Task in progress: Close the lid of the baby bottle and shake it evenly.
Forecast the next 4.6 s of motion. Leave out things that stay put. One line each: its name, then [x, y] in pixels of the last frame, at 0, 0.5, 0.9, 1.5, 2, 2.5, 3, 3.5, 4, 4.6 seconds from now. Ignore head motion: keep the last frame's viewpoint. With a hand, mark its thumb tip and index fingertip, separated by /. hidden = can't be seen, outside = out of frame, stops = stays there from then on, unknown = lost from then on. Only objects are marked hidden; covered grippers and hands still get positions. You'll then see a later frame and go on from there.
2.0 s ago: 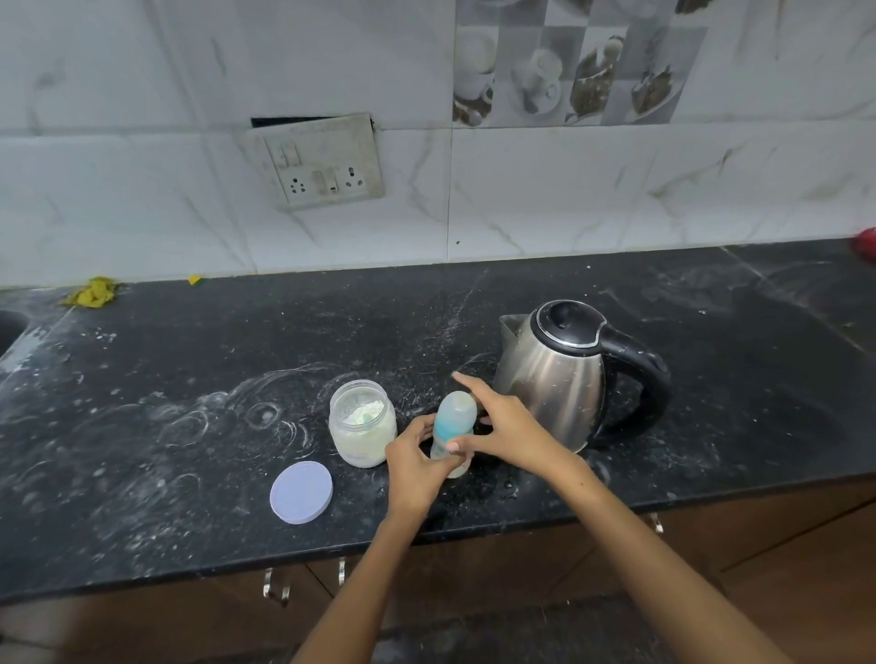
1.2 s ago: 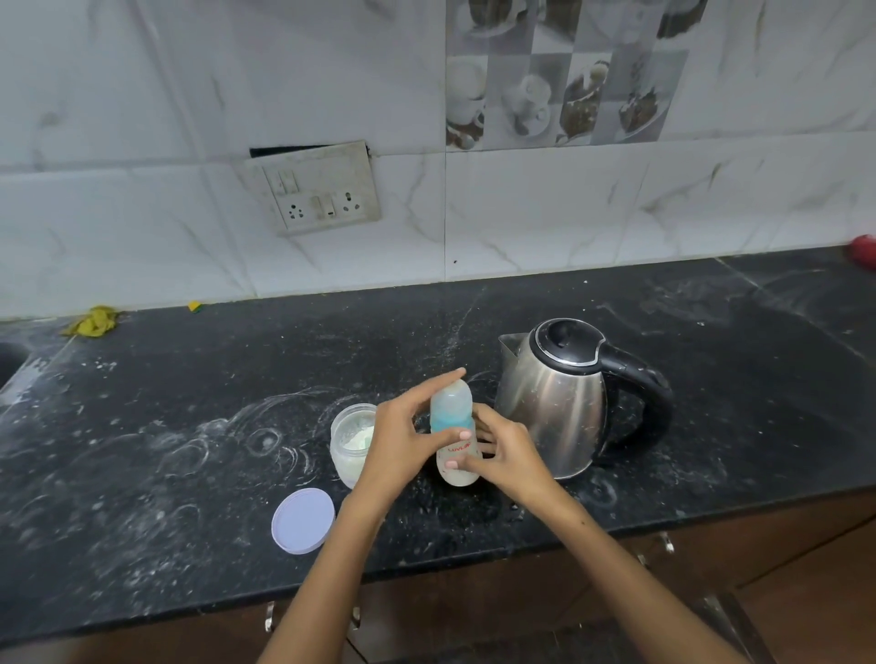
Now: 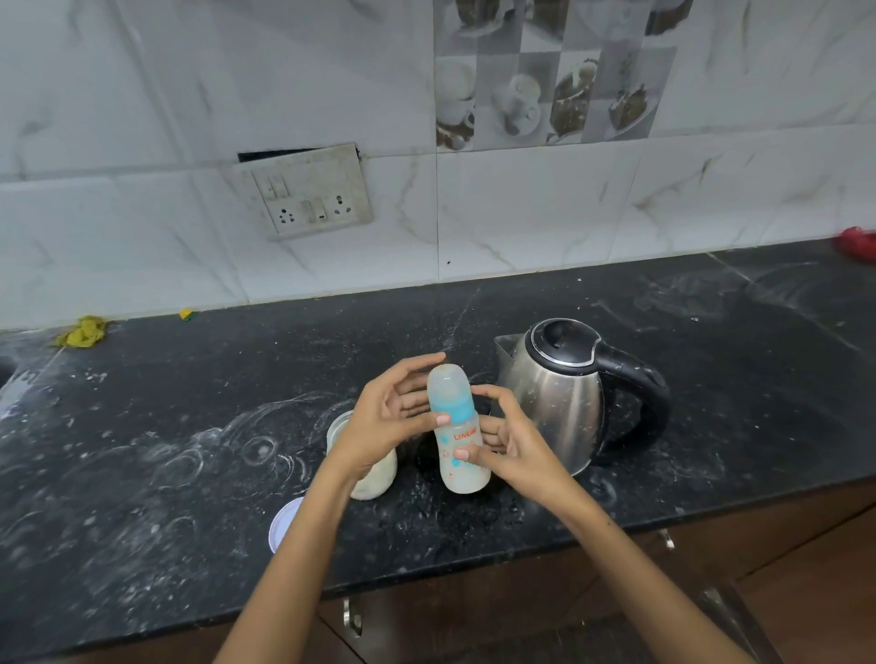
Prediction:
baby bottle with blue collar: [458, 430] [461, 424] [462, 416] [466, 422] [468, 430] [475, 434] [501, 436] [498, 450] [505, 464] [503, 485]
left hand: [448, 424]/[440, 365] [466, 416]/[454, 356] [476, 405]/[459, 351] [469, 381]/[457, 352] [474, 404]/[463, 363] [468, 415]/[462, 356] [444, 561]/[436, 499] [458, 541]/[432, 496] [441, 540]/[431, 495] [441, 541]/[431, 496]
right hand: [457, 455]/[471, 393] [452, 446]/[472, 391] [446, 442]/[459, 401] [450, 442]/[451, 410] [463, 439]/[451, 426] [470, 455]/[465, 421] [486, 450]/[532, 385] [485, 461]/[527, 397] [499, 474]/[530, 405] [500, 478]/[493, 453]

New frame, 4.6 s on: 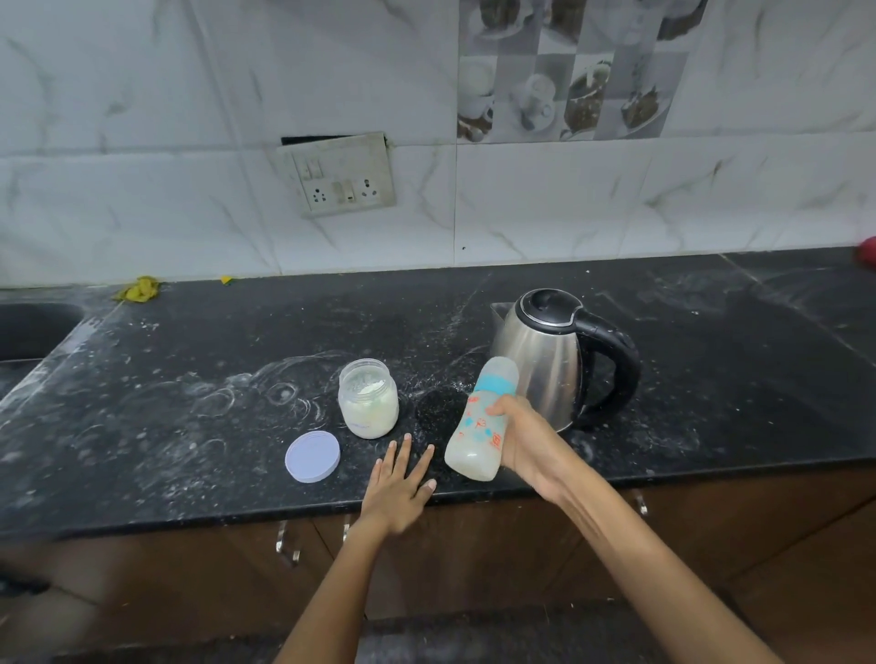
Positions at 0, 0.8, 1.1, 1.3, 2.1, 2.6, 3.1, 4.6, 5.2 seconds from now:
baby bottle with blue collar: [483, 420] [491, 399] [490, 404] [493, 404] [483, 415] [486, 418] [477, 413] [466, 433] [481, 426]
right hand: [480, 412]/[478, 396] [483, 405]/[526, 358] [486, 410]/[527, 364] [485, 407]/[529, 365] [472, 423]/[494, 377] [479, 413]/[500, 373] [468, 421]/[512, 362] [468, 434]/[498, 375] [481, 414]/[513, 371]

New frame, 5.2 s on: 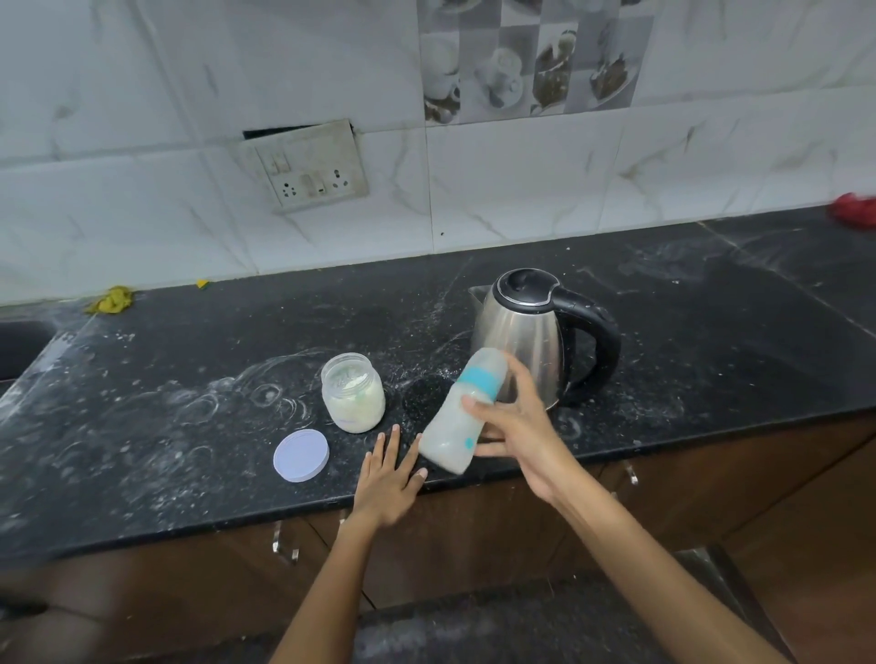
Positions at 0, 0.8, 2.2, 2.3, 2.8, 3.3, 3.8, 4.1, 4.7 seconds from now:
baby bottle with blue collar: [464, 412] [463, 392] [470, 392] [466, 405] [448, 422] [450, 419] [453, 409] stops
right hand: [462, 400]/[493, 354] [472, 370]/[453, 365] [466, 398]/[501, 340] [459, 409]/[490, 347] [444, 422]/[471, 358] [448, 413]/[479, 357] [453, 401]/[479, 349] [445, 416]/[476, 349] [436, 435]/[459, 378]

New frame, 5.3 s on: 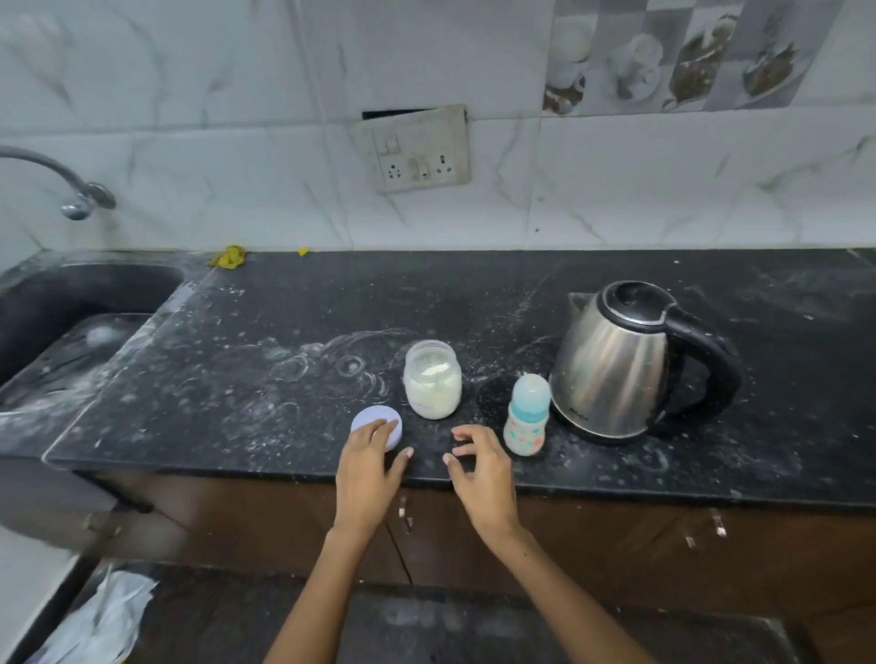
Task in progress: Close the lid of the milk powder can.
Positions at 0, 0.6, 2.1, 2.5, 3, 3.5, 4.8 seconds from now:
round lavender jar lid: [376, 426] [377, 406] [421, 364] stops
left hand: [407, 449]/[392, 423] [400, 421]/[370, 376] [450, 399]/[422, 366] stops
right hand: [448, 456]/[453, 434] [416, 419]/[422, 415] [409, 382]/[416, 354] [429, 396]/[412, 354] [414, 372]/[441, 353] [420, 367]/[440, 354] [431, 376]/[449, 350]

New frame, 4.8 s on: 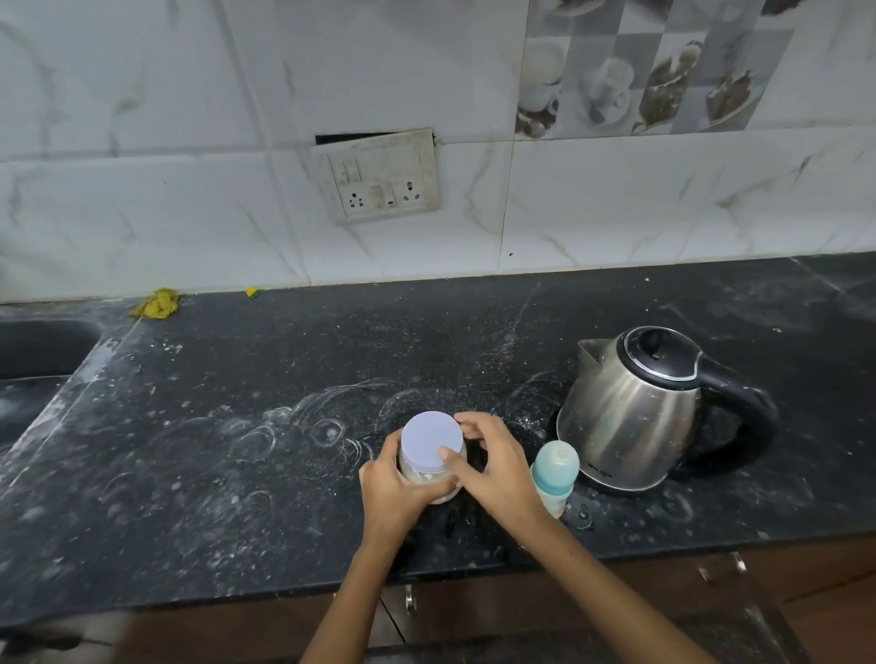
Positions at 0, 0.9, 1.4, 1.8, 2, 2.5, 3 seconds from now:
baby bottle with blue collar: [553, 479] [553, 479] [553, 479] [567, 514] [562, 506] [535, 454] [518, 451]
clear milk powder jar: [433, 468] [418, 466] [415, 460] [438, 467] [439, 461] [431, 455] [429, 453]
round lavender jar lid: [431, 440] [422, 438] [419, 431] [434, 436] [433, 430] [425, 424] [425, 422]
left hand: [458, 480]/[418, 430] [446, 469]/[423, 427] [438, 458]/[413, 420] [468, 465]/[415, 403] [471, 461]/[418, 400] [452, 453]/[409, 398] [443, 461]/[421, 395]
right hand: [438, 453]/[453, 417] [409, 461]/[411, 411] [403, 448]/[412, 401] [505, 465]/[501, 428] [533, 497]/[519, 435] [529, 449]/[516, 404] [524, 444]/[499, 412]

